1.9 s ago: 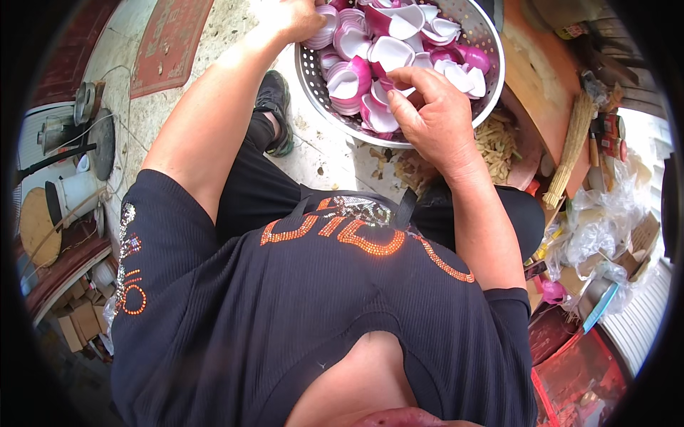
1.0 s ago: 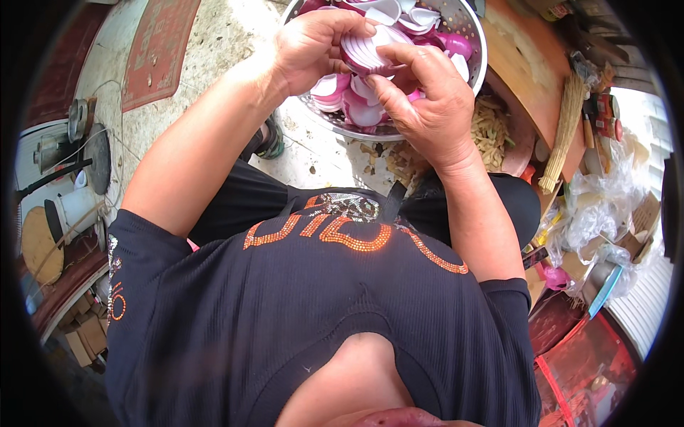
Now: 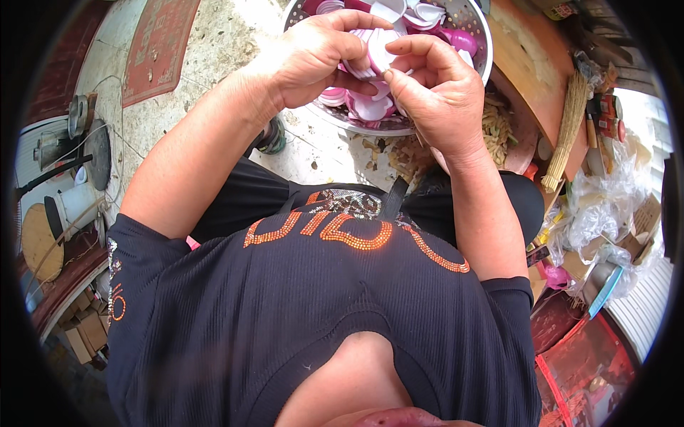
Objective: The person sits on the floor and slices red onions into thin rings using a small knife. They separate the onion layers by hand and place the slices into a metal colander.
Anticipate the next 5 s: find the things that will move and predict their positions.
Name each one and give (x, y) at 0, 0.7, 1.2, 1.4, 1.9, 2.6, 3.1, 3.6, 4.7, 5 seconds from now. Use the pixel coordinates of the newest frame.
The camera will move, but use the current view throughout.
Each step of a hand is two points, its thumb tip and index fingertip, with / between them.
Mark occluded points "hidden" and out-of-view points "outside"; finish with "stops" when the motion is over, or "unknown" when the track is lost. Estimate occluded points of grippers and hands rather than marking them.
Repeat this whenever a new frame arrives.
layered red onion wedge: (373, 51) (384, 32) (394, 44) (387, 37) (361, 18) (346, 7) (365, 37) (365, 45) (347, 9) (372, 34)
left hand: (369, 59)/(390, 30) (378, 42)/(383, 4) (384, 71)/(408, 19) (380, 62)/(394, 16) (345, 14)/outside (327, 1)/outside (349, 32)/(364, 16) (348, 39)/(370, 24) (330, 6)/outside (346, 35)/(371, 12)
right hand: (392, 77)/(390, 52) (405, 57)/(414, 33) (408, 40)/(404, 25) (410, 44)/(399, 24) (399, 55)/(397, 25) (402, 25)/outside (369, 65)/(374, 39) (374, 71)/(377, 60) (374, 58)/(382, 40) (367, 62)/(370, 41)

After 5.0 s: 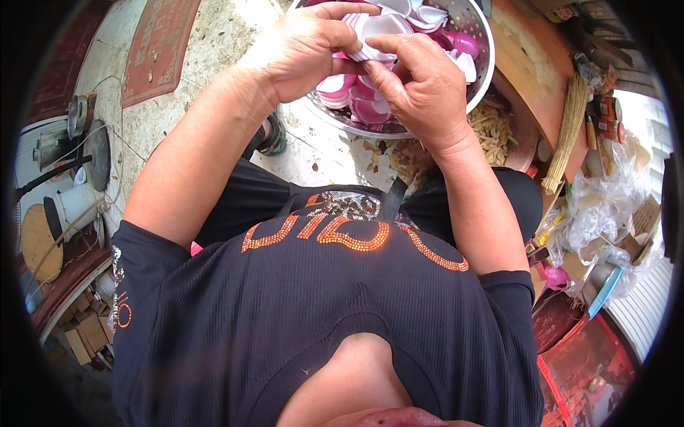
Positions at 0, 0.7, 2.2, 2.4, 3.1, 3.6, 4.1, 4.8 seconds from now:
layered red onion wedge: (376, 37) (341, 9) (350, 10) (363, 15) (381, 39) (344, 10) (349, 10) (356, 19)
cupped white onion layer: hidden hidden (376, 32) (387, 52) stops
left hand: (350, 38)/(375, 15) (317, 12)/outside (324, 13)/outside (334, 21)/outside (351, 59)/(388, 21) (328, 16)/outside (328, 12)/outside (335, 17)/(343, 3)
right hand: (371, 66)/(374, 44) (383, 61)/(382, 45) (383, 52)/(383, 38) (386, 53)/(390, 33) (372, 70)/(373, 56) (397, 55)/(396, 43) (390, 91)/(396, 74) (437, 134)/(435, 106)

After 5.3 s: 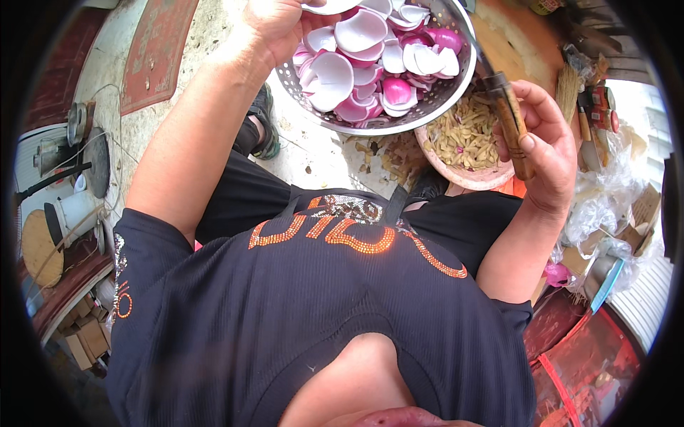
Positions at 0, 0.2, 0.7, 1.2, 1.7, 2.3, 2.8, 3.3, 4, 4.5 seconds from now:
small wooden-handled knife: (495, 83) (491, 84) (440, 91) (433, 91) (439, 85) (431, 85) (429, 87) (431, 86) (465, 66) (449, 73)
layered red onion wedge: (331, 5) (386, 5) (412, 20) (408, 18) (418, 27) (397, 14) (402, 11) (407, 14) (415, 17) hidden
left hand: outside (356, 2)/outside (387, 14)/(389, 3) (382, 13)/outside (384, 21)/(397, 9) (383, 12)/outside (384, 10)/outside (389, 9)/outside (419, 16)/outside (344, 40)/(327, 28)
right hand: (516, 138)/(500, 87) (481, 133)/(458, 83) (420, 112)/(418, 104) (416, 109)/(417, 109) (423, 96)/(414, 97) (413, 102)/(408, 91) (409, 105)/(405, 96) (414, 101)/(404, 94) (448, 75)/(433, 75) (430, 85)/(422, 82)

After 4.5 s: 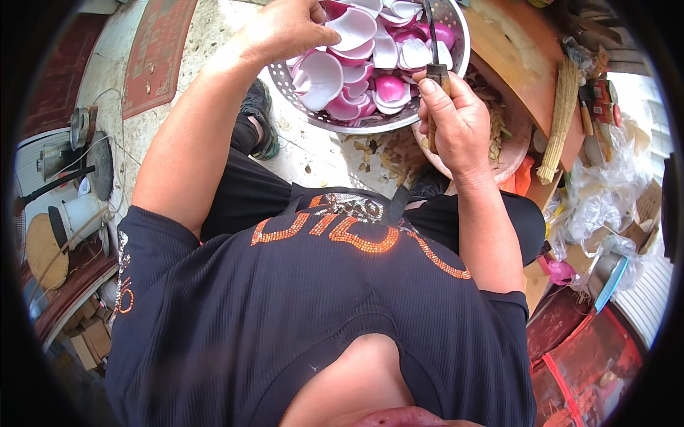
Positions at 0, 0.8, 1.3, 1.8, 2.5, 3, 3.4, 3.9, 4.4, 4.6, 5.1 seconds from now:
small wooden-handled knife: (436, 67) (424, 69) (462, 56) (422, 78) (420, 76) (428, 62) (421, 71) (415, 74) (392, 106) (400, 98) (446, 88)
large purple onion layer: (351, 29) (351, 29) (351, 29) (351, 29) (351, 29) (351, 29) (351, 29) (351, 29) (351, 29) (351, 29) (382, 21)
large white onion layer: (320, 80) (361, 101) (414, 56) (401, 10) (400, 10) (416, 27) (395, 11) (395, 14) (379, 94) (378, 69) hidden
left hand: (337, 39)/(320, 28) (369, 74)/(375, 64) (405, 62)/(400, 47) (366, 0)/(370, 8) (367, 1)/(370, 4) (398, 20)/(404, 18) (381, 8)/(378, 2) (379, 12)/(379, 3) (382, 87)/(380, 79) (384, 66)/(381, 59) outside
right hand: (422, 82)/(414, 78) (399, 92)/(402, 81) (426, 67)/(433, 66) (400, 102)/(412, 81) (400, 101)/(408, 86) (409, 82)/(413, 79) (398, 92)/(409, 79) (392, 98)/(402, 86) (368, 129)/(372, 126) (373, 122)/(376, 118) (407, 108)/(408, 100)

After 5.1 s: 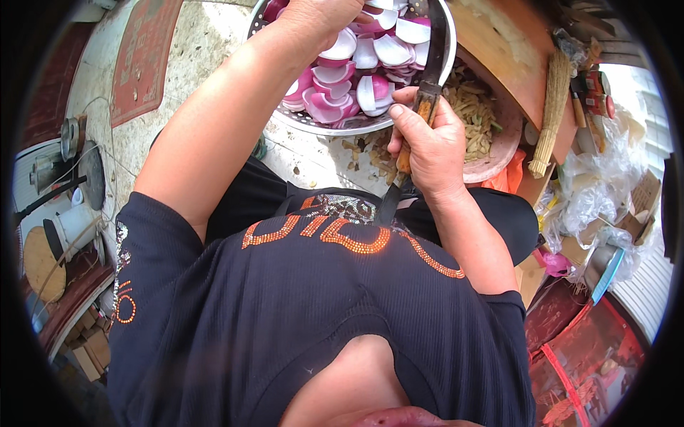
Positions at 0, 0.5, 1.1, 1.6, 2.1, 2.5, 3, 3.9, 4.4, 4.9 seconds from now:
small wooden-handled knife: (431, 85) (439, 84) (408, 88) (400, 77) (403, 74) (402, 49) (397, 50) (411, 39) (415, 45) (406, 50)
large purple onion layer: (364, 17) (382, 13) outside outside outside outside outside outside hidden hidden
left hand: outside (365, 21)/outside outside outside outside outside outside (374, 3)/outside (325, 4)/outside (315, 17)/(318, 8)
right hand: (391, 107)/(391, 99) (399, 106)/(403, 93) (383, 116)/(393, 98) (381, 105)/(392, 87) (384, 99)/(393, 85) (387, 72)/(392, 67) (377, 78)/(386, 64) (384, 62)/(387, 56) (386, 70)/(392, 62) (380, 78)/(387, 65)

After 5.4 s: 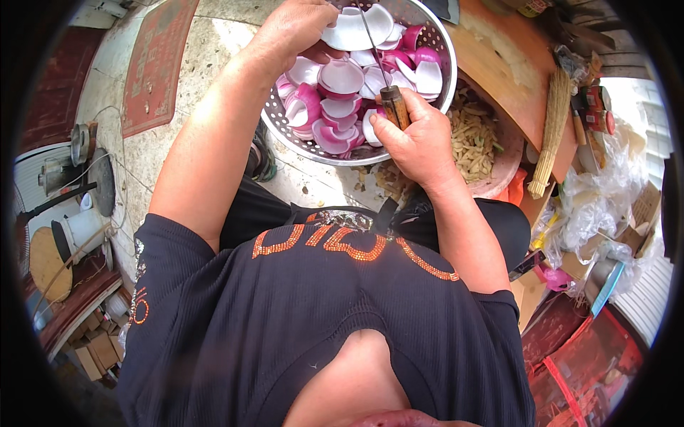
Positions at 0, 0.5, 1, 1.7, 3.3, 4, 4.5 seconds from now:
small wooden-handled knife: (389, 91) (393, 90) (399, 85) (396, 84) (433, 72) (405, 80) (383, 91)
wide cupped onion layer: (358, 28) (372, 24) (378, 25) (376, 21) hidden hidden hidden
curved white onion layer: hidden hidden hidden hidden hidden (344, 43) (359, 29)
left hand: (331, 16)/(337, 17) (342, 14)/(350, 13) (344, 15)/(355, 14) (351, 15)/(350, 8) (375, 21)/(382, 8) (319, 39)/(316, 29) (331, 19)/(333, 17)
right hand: (374, 118)/(386, 106) (380, 116)/(394, 110) (381, 109)/(389, 105) (374, 114)/(382, 102) (408, 93)/(407, 88) (382, 107)/(389, 97) (371, 119)/(381, 112)

